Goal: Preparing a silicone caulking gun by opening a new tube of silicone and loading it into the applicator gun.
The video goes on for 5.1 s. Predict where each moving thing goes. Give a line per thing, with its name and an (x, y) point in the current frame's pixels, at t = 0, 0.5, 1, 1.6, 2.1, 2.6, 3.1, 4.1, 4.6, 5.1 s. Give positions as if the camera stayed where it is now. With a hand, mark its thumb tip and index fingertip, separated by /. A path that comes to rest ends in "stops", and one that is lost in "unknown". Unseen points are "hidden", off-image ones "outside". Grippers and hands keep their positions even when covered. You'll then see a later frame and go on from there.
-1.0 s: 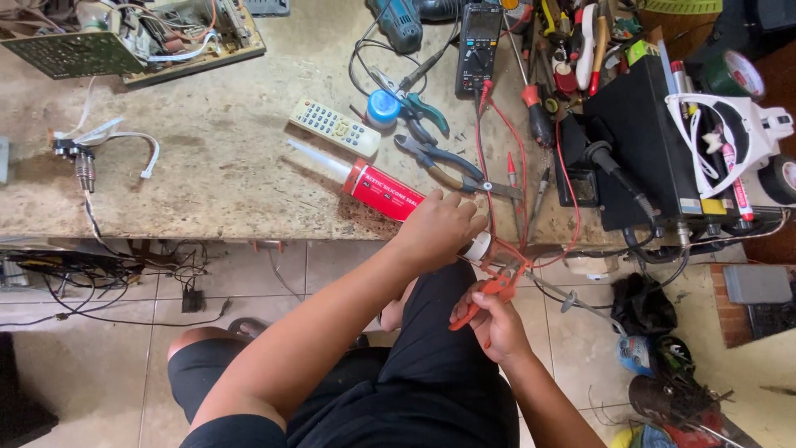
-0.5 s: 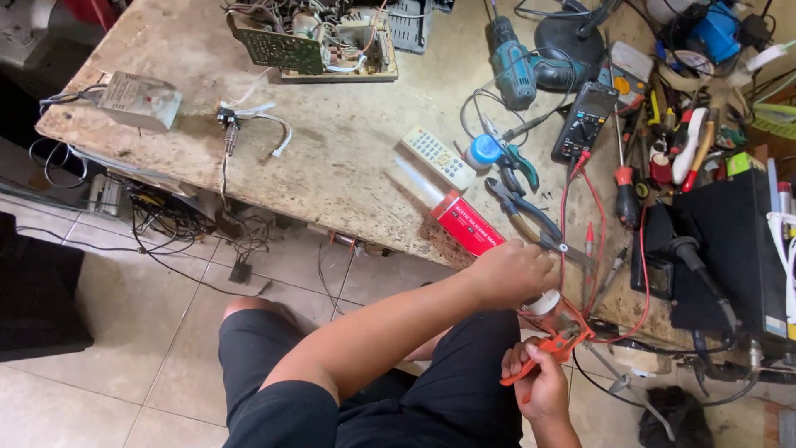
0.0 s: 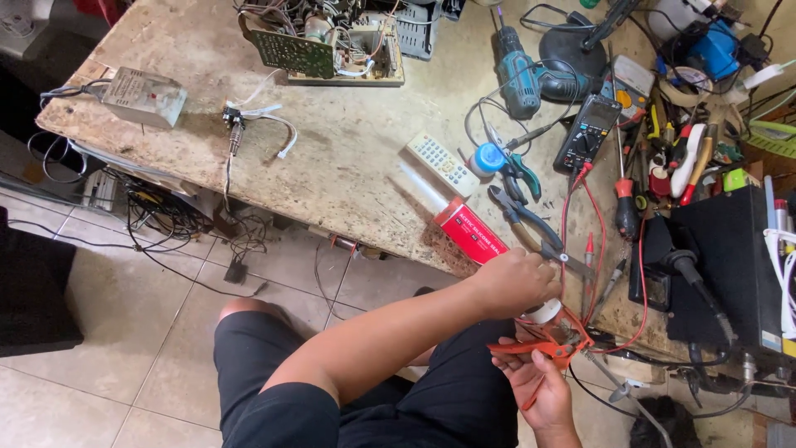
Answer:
red silicone sealant tube: (483, 246) (475, 243) (449, 244) (479, 262) (458, 268) (449, 259) (442, 255) (453, 266) (431, 276) (419, 271)
orange caulking gun: (562, 341) (562, 335) (556, 327) (574, 331) (582, 364) (569, 330) (568, 330) (586, 330) (583, 318) (576, 326)
left hand: (542, 291)/(548, 287) (527, 286)/(532, 283) (485, 323)/(516, 270) (495, 336)/(512, 255) (482, 308)/(496, 257) (495, 310)/(524, 271) (491, 303)/(517, 266) (509, 316)/(530, 271) (508, 330)/(522, 277) (499, 325)/(519, 281)
right hand: (536, 353)/(520, 331) (554, 336)/(521, 326) (548, 336)/(528, 322) (580, 368)/(527, 350) (586, 405)/(582, 353) (566, 344)/(579, 320) (667, 380)/(637, 353) (634, 388)/(628, 323) (611, 354)/(591, 323) (594, 328)/(598, 341)

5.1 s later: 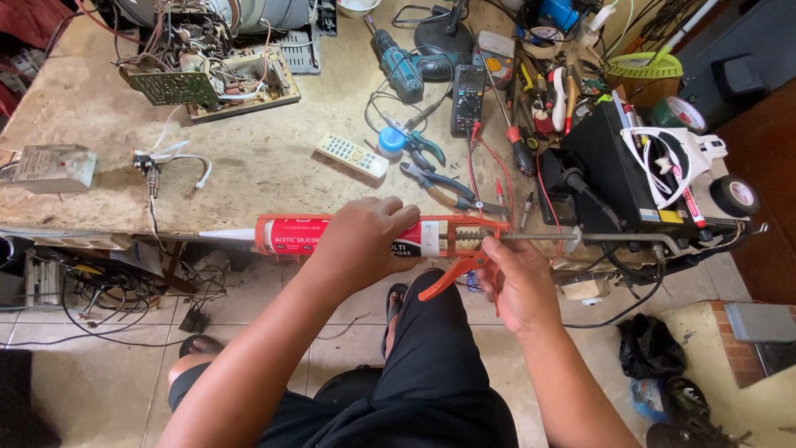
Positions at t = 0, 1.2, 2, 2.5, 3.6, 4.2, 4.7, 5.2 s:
red silicone sealant tube: (333, 236) (323, 249) (326, 247) (332, 250) (334, 185) (339, 183) stops
orange caulking gun: (473, 240) (458, 239) (464, 246) (469, 250) (431, 211) stops
left hand: (414, 261)/(418, 219) (403, 267)/(397, 226) (400, 269)/(400, 226) (413, 274)/(410, 232) (380, 212)/(380, 197) (376, 225)/(386, 179) (227, 322)/(199, 312) (177, 310)/(175, 306)
right hand: (485, 236)/(495, 248) (495, 232)/(495, 227) (454, 291)/(433, 267) (452, 291)/(442, 293) (437, 264)/(431, 266) (411, 341)/(406, 320) (420, 153)/(422, 145) (331, 50)/(327, 43)

